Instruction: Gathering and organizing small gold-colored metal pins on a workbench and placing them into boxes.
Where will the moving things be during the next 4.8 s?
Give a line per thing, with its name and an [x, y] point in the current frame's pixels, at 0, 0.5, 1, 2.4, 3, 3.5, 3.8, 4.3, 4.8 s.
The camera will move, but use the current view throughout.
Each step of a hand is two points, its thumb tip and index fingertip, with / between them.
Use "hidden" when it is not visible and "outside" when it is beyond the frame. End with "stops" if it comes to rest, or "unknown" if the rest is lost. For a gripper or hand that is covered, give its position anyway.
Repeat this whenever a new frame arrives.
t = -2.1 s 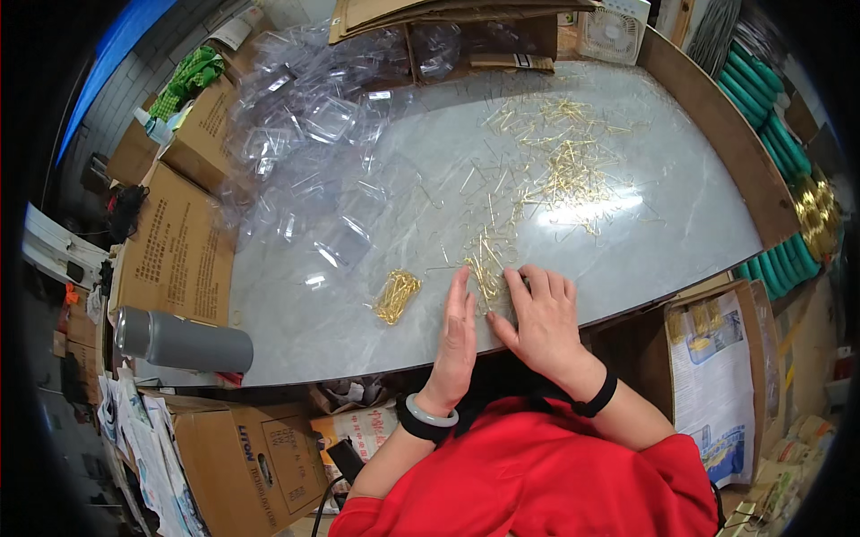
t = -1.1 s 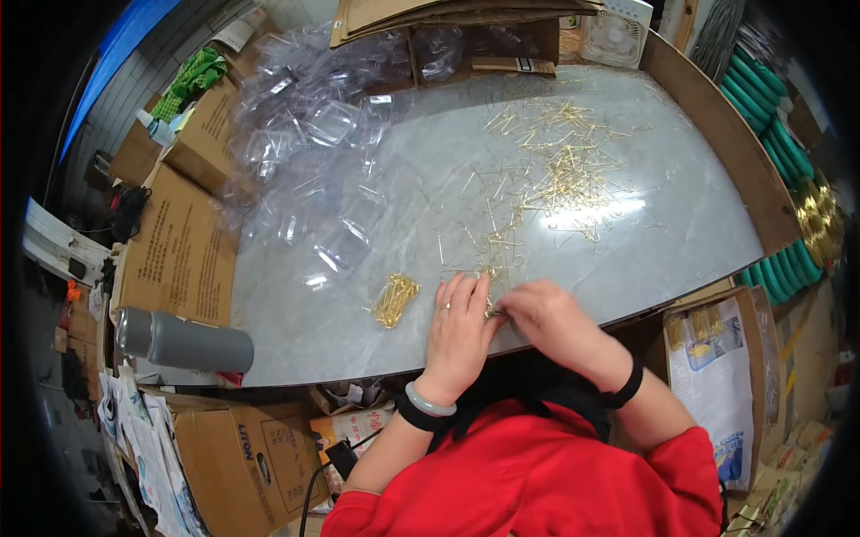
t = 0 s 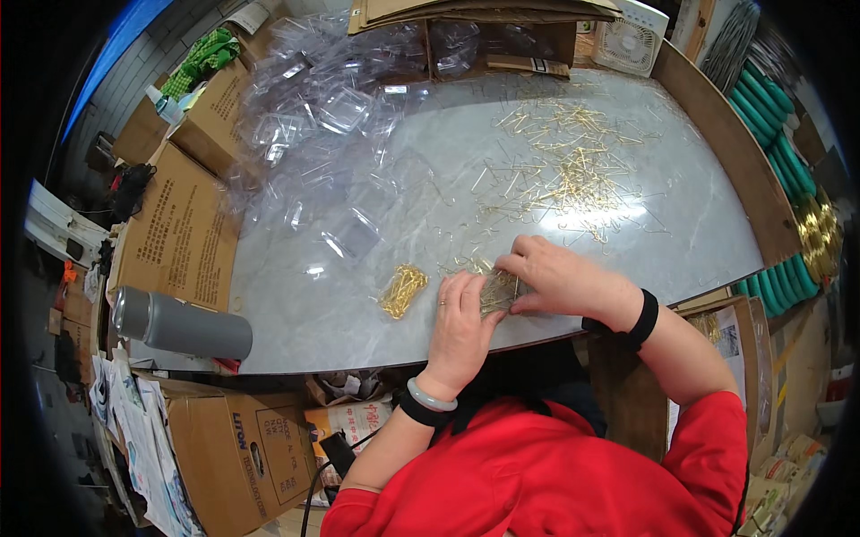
small bunch of gold pins: [496, 289] [490, 291] [495, 292] [489, 298] [483, 301] [491, 299] [488, 302] [481, 308] [475, 313]
left hand: [496, 312]/[484, 278] [497, 314]/[483, 276] [497, 309]/[470, 264] [484, 321]/[470, 276] [465, 331]/[452, 300] [463, 332]/[451, 312] [475, 342]/[462, 335] [473, 334]/[467, 331] [458, 357]/[449, 347]
right hand: [514, 303]/[510, 271] [479, 263]/[468, 256] [516, 281]/[529, 253] [501, 319]/[502, 274] [508, 317]/[511, 279] [506, 319]/[506, 275] [503, 331]/[489, 288] [492, 333]/[477, 299] [487, 340]/[476, 330]

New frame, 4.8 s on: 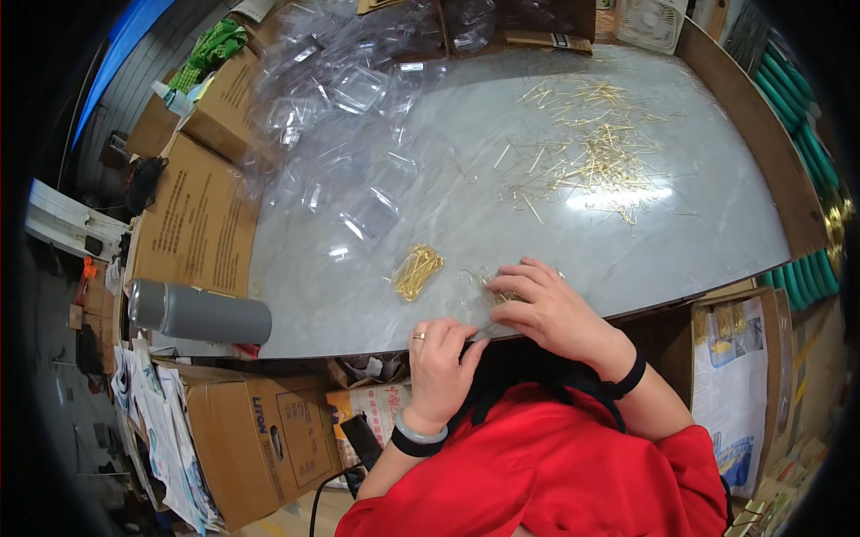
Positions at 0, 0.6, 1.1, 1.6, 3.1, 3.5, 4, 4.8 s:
small bunch of gold pins: [499, 295] [493, 297] [495, 289] [496, 292] [525, 290] [531, 286] hidden hidden
left hand: [480, 341]/[471, 331] [484, 340]/[481, 330] [472, 329]/[473, 318] [488, 333]/[484, 324] [521, 311]/[516, 256] [517, 307]/[514, 259] [509, 300]/[499, 257] [499, 298]/[471, 248]
right hand: [511, 324]/[499, 313] [511, 325]/[508, 317] [505, 313]/[504, 301] [507, 313]/[506, 304] [541, 304]/[529, 239] [538, 307]/[530, 253] [478, 301]/[490, 254] [474, 283]/[468, 263]

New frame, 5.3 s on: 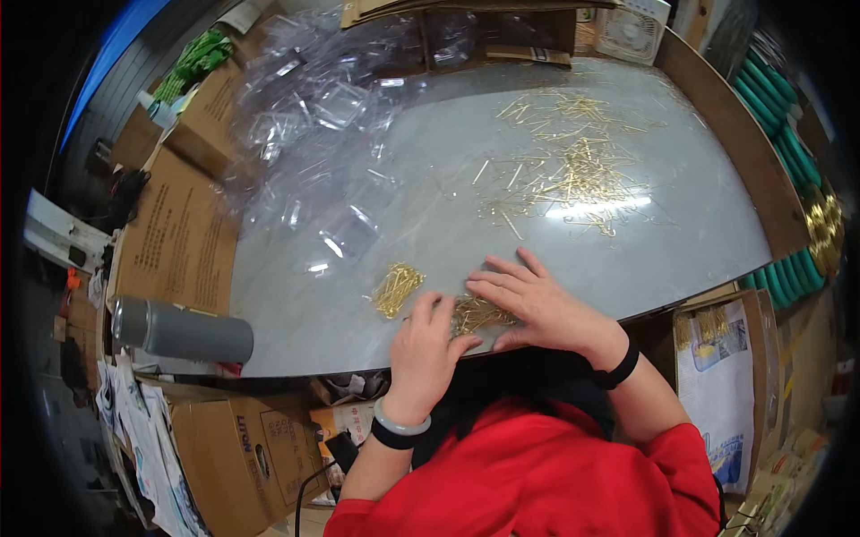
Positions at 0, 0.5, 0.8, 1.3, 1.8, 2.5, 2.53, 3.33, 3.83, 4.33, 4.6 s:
small bunch of gold pins: [480, 314] [485, 302] [502, 302] [503, 296] [503, 299] [479, 315] [478, 315] [494, 302] [508, 304] [507, 303] [490, 309]
left hand: [472, 339]/[449, 296] [479, 322]/[474, 281] [492, 321]/[485, 270] [497, 318]/[492, 285] [494, 316]/[490, 289] [463, 335]/[454, 307] [462, 337]/[454, 311] [483, 318]/[473, 292] [499, 322]/[492, 282] [488, 333]/[491, 291] [484, 330]/[485, 296]
right hand: [497, 340]/[475, 285] [502, 328]/[483, 285] [516, 326]/[496, 274] [517, 324]/[513, 262] [525, 314]/[513, 257] [501, 327]/[485, 292] [497, 328]/[482, 293] [507, 323]/[494, 278] [544, 335]/[547, 280] [513, 340]/[520, 279] [512, 328]/[500, 297]

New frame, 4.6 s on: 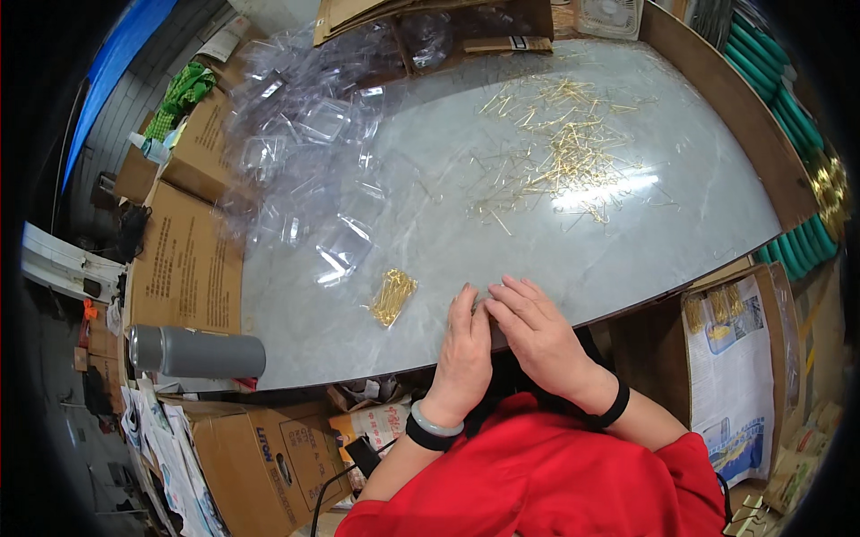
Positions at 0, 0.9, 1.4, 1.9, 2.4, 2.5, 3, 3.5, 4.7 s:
clear plastic box of gold pins: [392, 297] [401, 292] [463, 400] [463, 400] [470, 307] [469, 306] [485, 308] [505, 301] [501, 309]
small bunch of gold pins: [486, 309] [481, 313] [479, 314] [471, 400] hidden hidden hidden hidden hidden
left hand: [483, 330]/[481, 297] [377, 310]/[375, 319] [434, 407]/[436, 413] [451, 403]/[456, 406] [451, 317]/[446, 314] [465, 322]/[441, 298] [497, 325]/[465, 283] [504, 317]/[484, 284] [509, 321]/[486, 289]
right hand: [509, 327]/[493, 297] [513, 313]/[488, 292] [512, 316]/[489, 293] [492, 393]/[469, 377] [489, 299]/[483, 282] [490, 301]/[484, 283] [502, 307]/[493, 284] [541, 302]/[536, 280] [526, 301]/[521, 271]

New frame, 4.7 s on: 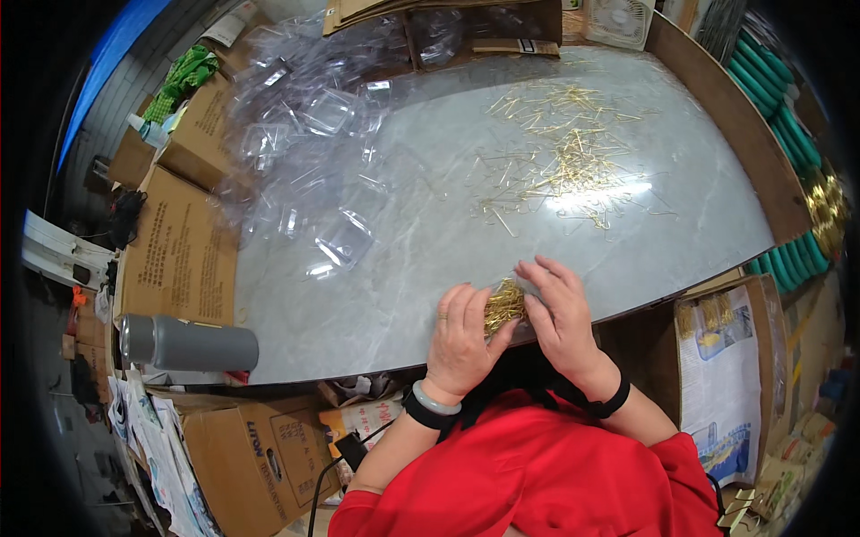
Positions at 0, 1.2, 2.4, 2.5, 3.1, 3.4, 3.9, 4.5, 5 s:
left hand: [508, 321]/[487, 289] [504, 322]/[486, 294] [502, 322]/[494, 300] [496, 319]/[493, 303] [491, 312]/[484, 298] [490, 312]/[481, 298] [466, 313]/[468, 294] [475, 319]/[465, 290] [504, 326]/[486, 288]
right hand: [526, 302]/[523, 272] [543, 311]/[534, 281] [513, 311]/[516, 279] [519, 316]/[527, 275] [510, 314]/[516, 269] [514, 326]/[518, 293] [495, 339]/[496, 291] [497, 318]/[503, 267] [509, 312]/[512, 267]

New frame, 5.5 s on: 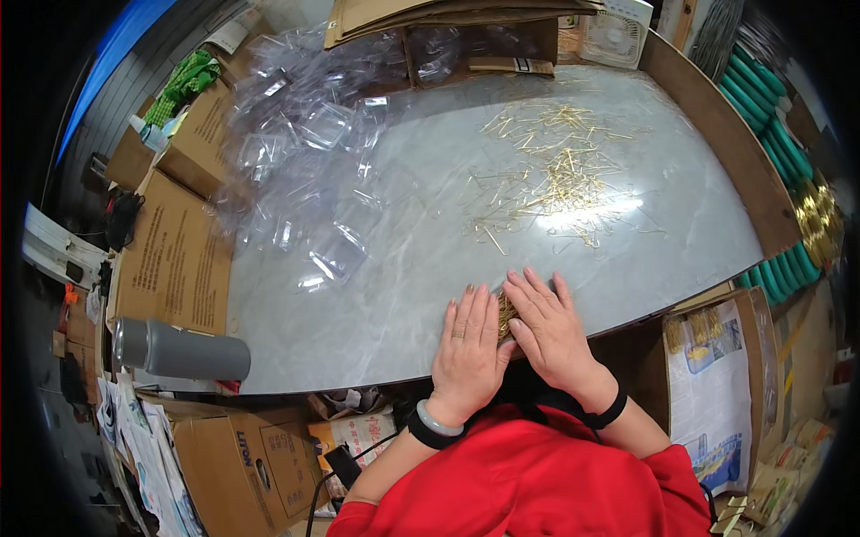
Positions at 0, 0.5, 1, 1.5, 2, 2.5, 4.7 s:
clear plastic box of gold pins: [505, 315] [504, 322] [555, 288] [551, 276] [551, 276] [602, 289] [746, 240]
left hand: [512, 341]/[493, 296] [518, 352]/[491, 293] [507, 363]/[474, 292] [508, 359]/[475, 296] [516, 358]/[479, 294] [508, 359]/[477, 297] [519, 340]/[474, 292]
right hand: [514, 322]/[510, 282] [505, 342]/[502, 298] [540, 316]/[566, 271] [603, 280]/[639, 245] [576, 275]/[600, 227] [597, 312]/[607, 271] [507, 309]/[508, 262]

